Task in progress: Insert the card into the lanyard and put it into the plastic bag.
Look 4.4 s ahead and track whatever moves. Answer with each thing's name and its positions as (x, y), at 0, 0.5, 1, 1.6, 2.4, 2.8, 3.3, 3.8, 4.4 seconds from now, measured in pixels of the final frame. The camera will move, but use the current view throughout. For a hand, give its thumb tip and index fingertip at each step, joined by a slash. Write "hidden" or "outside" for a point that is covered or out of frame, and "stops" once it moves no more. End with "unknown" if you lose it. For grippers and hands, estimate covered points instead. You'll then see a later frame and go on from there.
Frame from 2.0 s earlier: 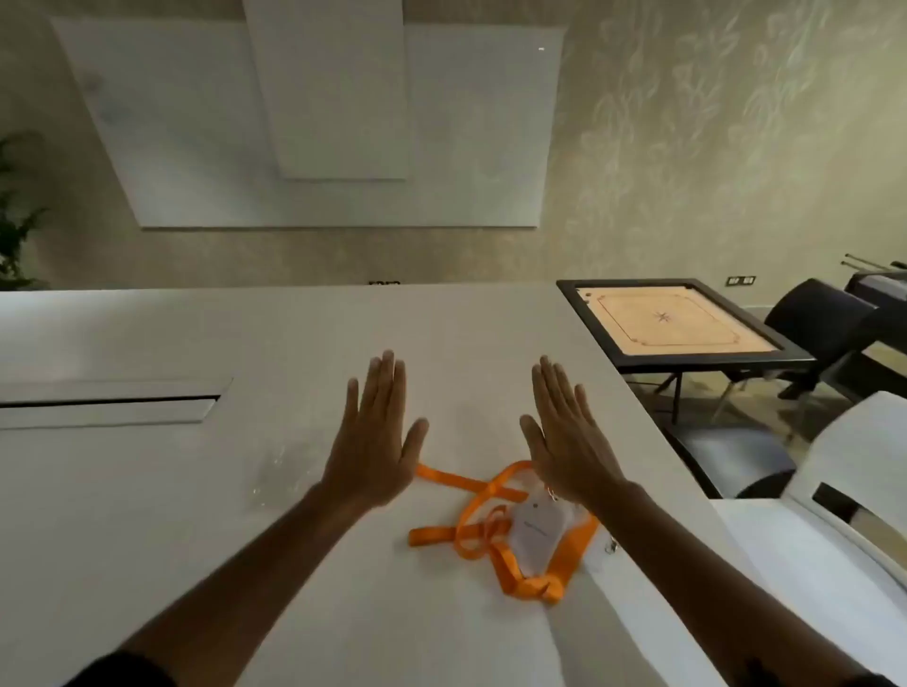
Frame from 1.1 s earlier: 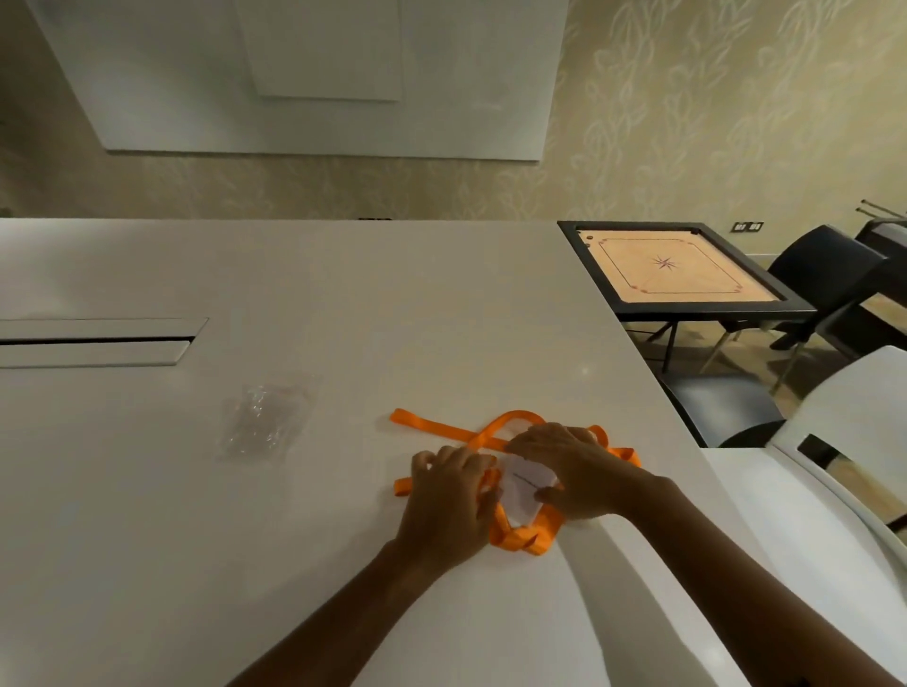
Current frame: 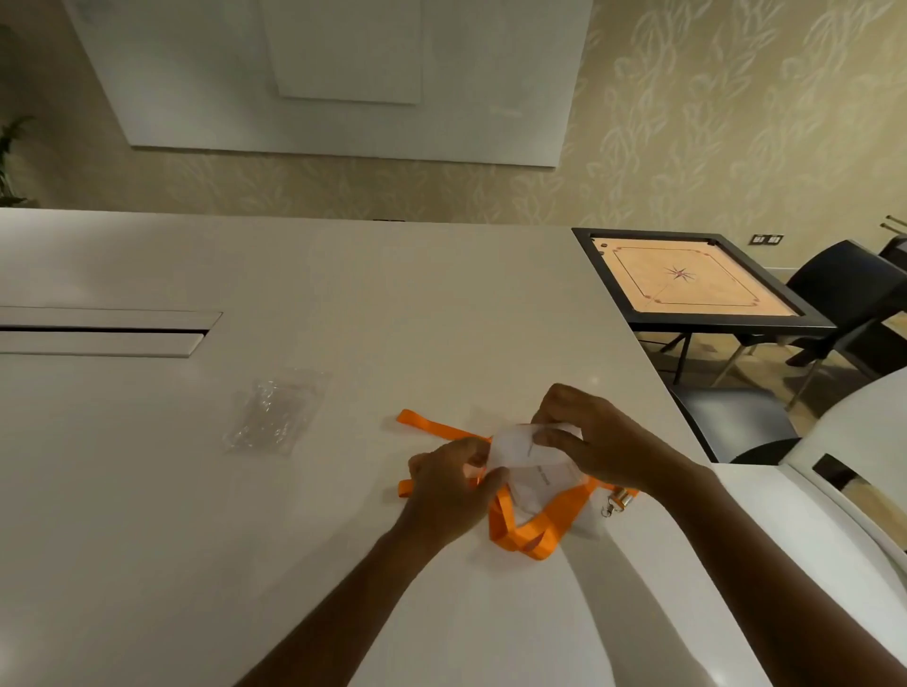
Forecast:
white badge with orange lanyard: (522, 449) (467, 386) (392, 352) (398, 400) (394, 417) (387, 414) (398, 412) (395, 418) (369, 408)
left hand: (503, 460)/(492, 452) (460, 399)/(457, 397) (389, 364)/(384, 361) (387, 404)/(385, 379) (372, 406)/(354, 368) (387, 412)/(368, 369) (397, 414)/(394, 363) (381, 422)/(378, 359) (369, 406)/(362, 378)
right hand: (538, 431)/(531, 428) (488, 389)/(486, 386) (430, 427)/(413, 416) (450, 390)/(389, 427) (432, 422)/(409, 457) (423, 425)/(406, 457) (462, 397)/(404, 448) (450, 410)/(419, 438) (439, 427)/(402, 460)

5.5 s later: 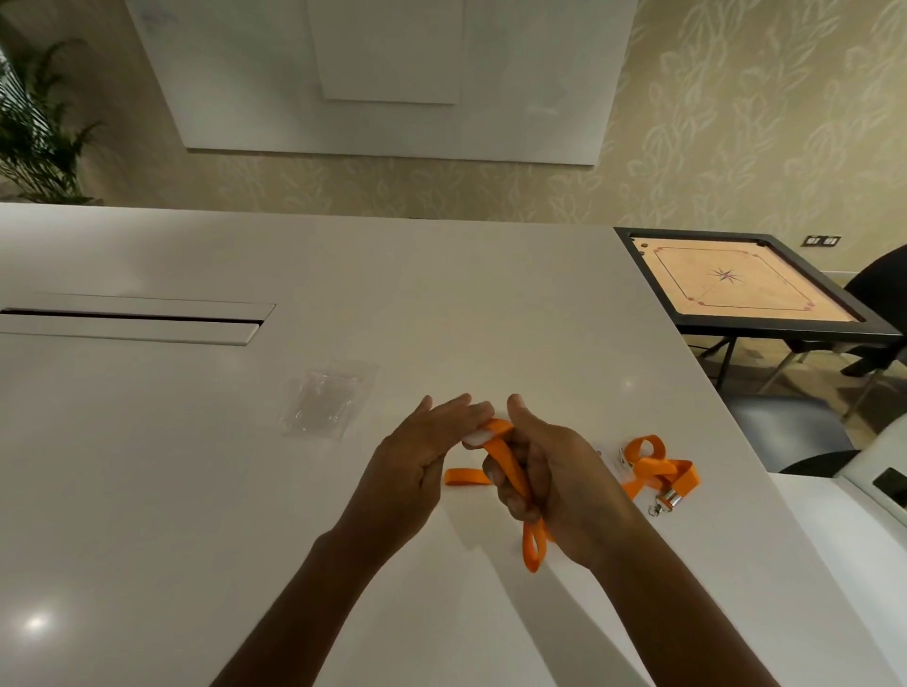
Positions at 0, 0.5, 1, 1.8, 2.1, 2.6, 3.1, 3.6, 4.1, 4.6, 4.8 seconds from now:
white badge with orange lanyard: (489, 432) (466, 411) (441, 403) (476, 427) (472, 433) (461, 431) (458, 429) (459, 427) (458, 422) (489, 394) (496, 399)
clear plastic bag: (327, 401) (327, 401) (327, 401) (327, 401) (327, 401) (327, 401) (330, 394) (336, 395) (336, 393) (392, 411) (409, 428)
left hand: (447, 439)/(478, 407) (428, 413)/(411, 376) (427, 407)/(423, 379) (450, 437)/(456, 392) (434, 434)/(455, 397) (419, 436)/(439, 397) (324, 397)/(312, 390) (344, 402)/(306, 375) (329, 383)/(312, 355) (391, 395)/(384, 350) (406, 405)/(403, 356)
right hand: (514, 401)/(468, 449) (493, 433)/(480, 463) (476, 453)/(461, 462) (496, 440)/(469, 444) (510, 443)/(458, 447) (480, 440)/(463, 442) (477, 440)/(462, 441) (477, 437)/(467, 438) (477, 431)/(464, 431) (515, 404)/(503, 399) (527, 406)/(513, 410)

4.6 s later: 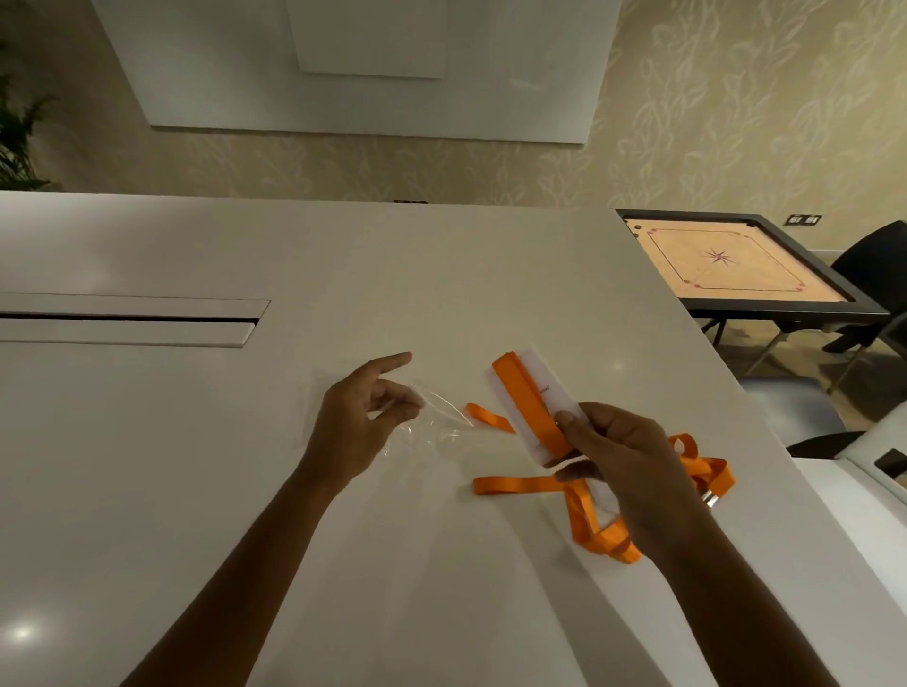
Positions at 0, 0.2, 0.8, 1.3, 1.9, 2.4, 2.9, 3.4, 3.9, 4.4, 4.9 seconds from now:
white badge with orange lanyard: (534, 405) (546, 412) (556, 437) (550, 442) (545, 441) (530, 460) (520, 476) (502, 487) (488, 470) (496, 485) (474, 490)
clear plastic bag: (424, 425) (446, 444) (477, 470) (490, 487) (508, 482) (515, 484) (512, 486) (500, 491) (484, 468) (493, 484) (473, 490)
left hand: (419, 406)/(408, 357) (438, 417)/(431, 363) (473, 431)/(474, 378) (490, 444)/(500, 396) (488, 437)/(509, 403) (495, 422)/(508, 371) (503, 420)/(499, 363) (493, 421)/(485, 370) (448, 410)/(438, 362) (454, 425)/(451, 383) (456, 444)/(439, 402)
right hand: (564, 416)/(550, 410) (579, 419)/(566, 426) (591, 432)/(582, 432) (583, 424)/(574, 411) (568, 415)/(562, 401) (543, 436)/(544, 417) (522, 441)/(533, 424) (518, 436)/(519, 433) (530, 456)/(532, 431) (531, 444)/(535, 438) (513, 435)/(511, 436)

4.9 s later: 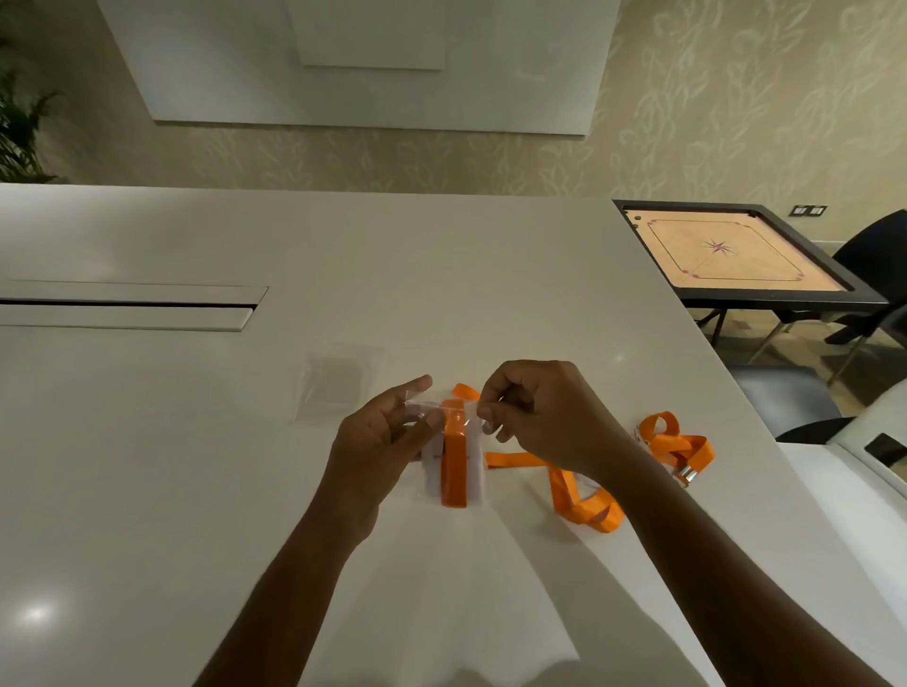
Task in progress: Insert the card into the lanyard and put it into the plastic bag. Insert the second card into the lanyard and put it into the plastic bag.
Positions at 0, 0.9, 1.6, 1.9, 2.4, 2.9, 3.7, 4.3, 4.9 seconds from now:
white badge with orange lanyard: (453, 456) (236, 496) (200, 506) (190, 506) stops
white badge with orange lanyard: (588, 486) (588, 486) (588, 486) (588, 486) (588, 486) (611, 450) (621, 420) (562, 353) (502, 342)
clear plastic bag: (453, 456) (237, 499) (207, 512) (185, 506) stops
left hand: (436, 412)/(423, 376) (237, 451)/(240, 439) (204, 454)/(206, 428) (315, 434)/(305, 407) (542, 452)/(531, 410) (610, 460)/(578, 426) (595, 426)/(580, 412) (536, 368)/(535, 356) (476, 357)/(471, 341)
right hand: (493, 406)/(490, 407) (265, 483)/(272, 462) (250, 476)/(275, 437) (339, 449)/(343, 419) (549, 442)/(544, 412) (612, 456)/(603, 420) (628, 412)/(629, 403) (572, 387)/(563, 373) (524, 399)/(499, 396)

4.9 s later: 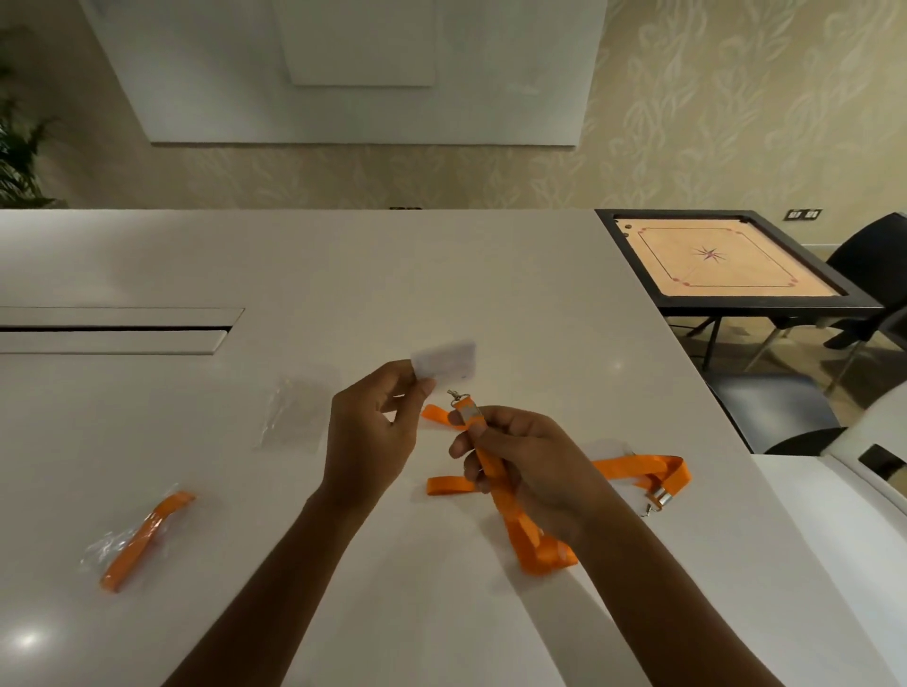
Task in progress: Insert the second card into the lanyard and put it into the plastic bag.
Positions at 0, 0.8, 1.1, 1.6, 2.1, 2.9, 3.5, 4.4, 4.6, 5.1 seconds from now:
white badge with orange lanyard: (445, 368) (455, 399) (433, 386) (427, 381) (459, 421) (411, 400) (430, 408) (415, 414) (408, 416) (413, 434)
left hand: (425, 383)/(421, 366) (413, 408)/(424, 383) (393, 381)/(365, 335) (419, 385)/(392, 333) (432, 430)/(448, 380) (393, 400)/(364, 359) (416, 416)/(417, 369) (380, 416)/(350, 364) (392, 424)/(347, 361) (398, 447)/(373, 380)
right hand: (475, 425)/(451, 422) (459, 408)/(444, 438) (451, 415)/(439, 445) (453, 420)/(439, 450) (492, 389)/(444, 439) (456, 413)/(428, 451) (481, 392)/(426, 455) (435, 434)/(434, 498) (430, 444)/(423, 486) (426, 454)/(410, 476)

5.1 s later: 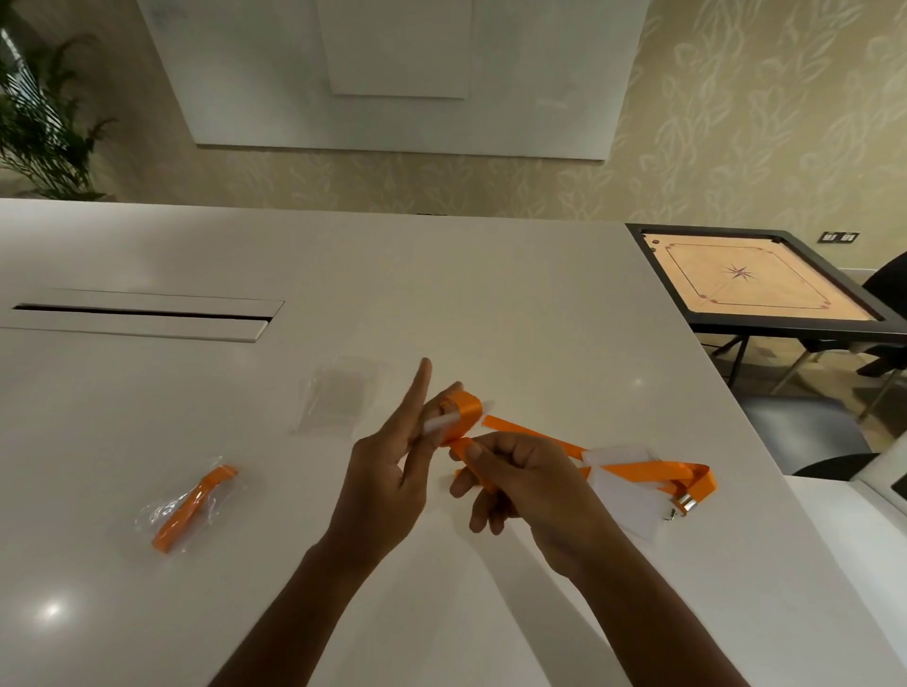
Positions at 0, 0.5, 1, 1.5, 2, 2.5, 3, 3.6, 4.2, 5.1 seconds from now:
white badge with orange lanyard: (456, 418) (439, 440) (409, 434) (423, 420) (435, 423) (443, 422) (459, 395) (495, 379) (509, 379) (489, 389)
clear plastic bag: (336, 398) (336, 398) (336, 398) (336, 398) (353, 388) (361, 381) (393, 367) (425, 375) (453, 379) (479, 399)
left hand: (439, 431)/(419, 367) (408, 447)/(413, 385) (385, 445)/(397, 397) (334, 395)/(348, 382) (357, 376)/(334, 372) (366, 385)/(332, 342) (389, 358)/(373, 321) (428, 362)/(417, 308) (452, 371)/(448, 311) (480, 374)/(479, 325)
right hand: (466, 438)/(451, 457) (482, 433)/(432, 450) (430, 435)/(405, 446) (446, 436)/(425, 438) (459, 443)/(437, 441) (468, 442)/(446, 440) (482, 411)/(465, 412) (524, 377)/(513, 391) (545, 380)/(535, 385) (515, 369)/(516, 372)

